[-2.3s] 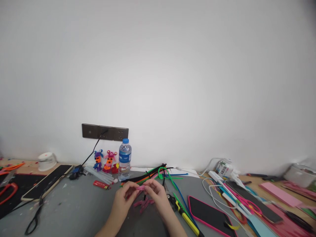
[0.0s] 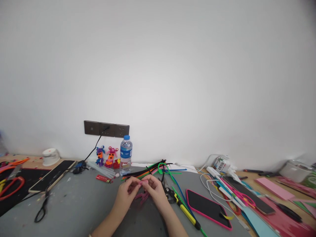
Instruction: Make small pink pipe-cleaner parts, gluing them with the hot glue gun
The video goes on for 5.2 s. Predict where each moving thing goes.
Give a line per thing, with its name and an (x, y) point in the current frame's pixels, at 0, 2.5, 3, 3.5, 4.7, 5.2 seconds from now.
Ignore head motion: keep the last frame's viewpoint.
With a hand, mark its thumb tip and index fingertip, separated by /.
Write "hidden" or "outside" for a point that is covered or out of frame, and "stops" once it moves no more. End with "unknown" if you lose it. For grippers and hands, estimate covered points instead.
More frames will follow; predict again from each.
right hand: (143, 181)/(142, 181) (146, 176)/(143, 178) (147, 176)/(143, 177) (145, 179)/(142, 178) stops

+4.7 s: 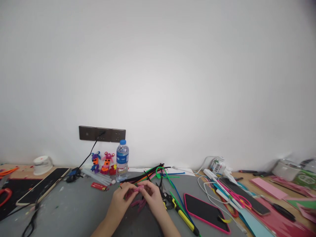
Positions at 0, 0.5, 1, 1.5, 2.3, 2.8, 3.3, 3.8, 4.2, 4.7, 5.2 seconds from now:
right hand: (139, 187)/(137, 186) (140, 187)/(139, 188) (141, 187)/(139, 191) (140, 188)/(138, 190) (148, 181)/(146, 186) (146, 185)/(144, 187) (148, 184)/(147, 186) (150, 183)/(147, 187) (151, 182)/(147, 185) (152, 179)/(150, 179) (154, 178)/(153, 187)

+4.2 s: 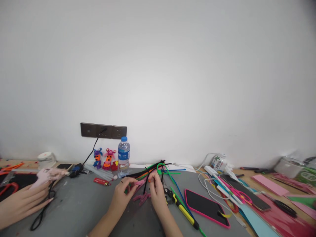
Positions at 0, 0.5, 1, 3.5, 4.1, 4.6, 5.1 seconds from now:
folded pink pipe-cleaner piece: (141, 182) (141, 183) (141, 186) hidden hidden (133, 225) (133, 225)
pink hot glue gun: (47, 176) (47, 176) (47, 176) hidden (154, 208) (169, 213) (187, 216)
right hand: (152, 178)/(149, 181) (153, 175)/(151, 175) (155, 174)/(154, 183) (132, 232)/(121, 236) (148, 207)/(135, 213) (166, 215)/(156, 213) (182, 217)/(173, 212)

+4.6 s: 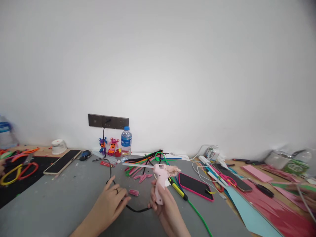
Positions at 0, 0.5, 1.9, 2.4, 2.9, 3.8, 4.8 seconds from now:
pink hot glue gun: (161, 176) (174, 178) (157, 183) (149, 189) stops
left hand: (128, 196)/(128, 200) (121, 232)/outside (128, 196)/(121, 202) (127, 193)/(128, 193) stops
right hand: (160, 183)/(153, 183) (171, 183)/(166, 182) (157, 194)/(150, 201) (149, 201)/(147, 208) stops

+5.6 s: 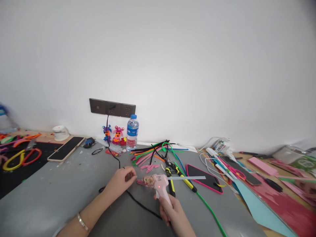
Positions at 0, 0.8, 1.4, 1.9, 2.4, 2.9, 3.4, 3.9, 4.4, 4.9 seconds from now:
pink hot glue gun: (160, 184) (162, 183) (163, 184) (163, 183) (165, 184) (167, 185) (168, 184) (164, 183) (171, 178) (126, 150)
left hand: (135, 176)/(135, 180) (134, 173)/(137, 170) (134, 172)/(136, 172) (134, 171)/(136, 172) (133, 170)/(136, 167) (134, 170)/(136, 167) (134, 171)/(136, 167) (133, 170)/(135, 168) (133, 170)/(127, 176) (123, 193)/(121, 202)
right hand: (158, 193)/(154, 199) (161, 193)/(155, 199) (161, 194)/(156, 200) (161, 194)/(157, 201) (162, 195)/(158, 201) (164, 196)/(160, 203) (164, 195)/(159, 200) (160, 193)/(158, 201) (172, 186)/(161, 192) (129, 158)/(126, 155)

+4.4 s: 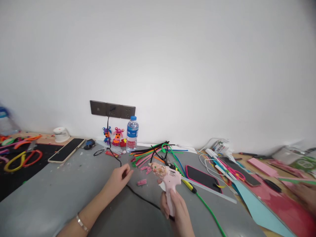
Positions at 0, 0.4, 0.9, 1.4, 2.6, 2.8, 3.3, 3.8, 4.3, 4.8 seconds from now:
pink hot glue gun: (170, 179) (126, 151) (70, 167) (75, 171) stops
short pink pipe-cleaner piece: (145, 169) (145, 169) (145, 169) (145, 169) (145, 171) (146, 170) (151, 165) (143, 177) (142, 173) (142, 173)
left hand: (133, 171)/(127, 177) (123, 195)/(121, 203) unknown
right hand: (171, 187)/(161, 194) (129, 159)/(126, 156) (80, 177)/(77, 167) (129, 172)/(121, 165) (147, 170)/(147, 172) (149, 168)/(149, 171) (155, 166)/(154, 168) (146, 176)/(145, 177) (146, 173)/(145, 175) (147, 170)/(147, 173)

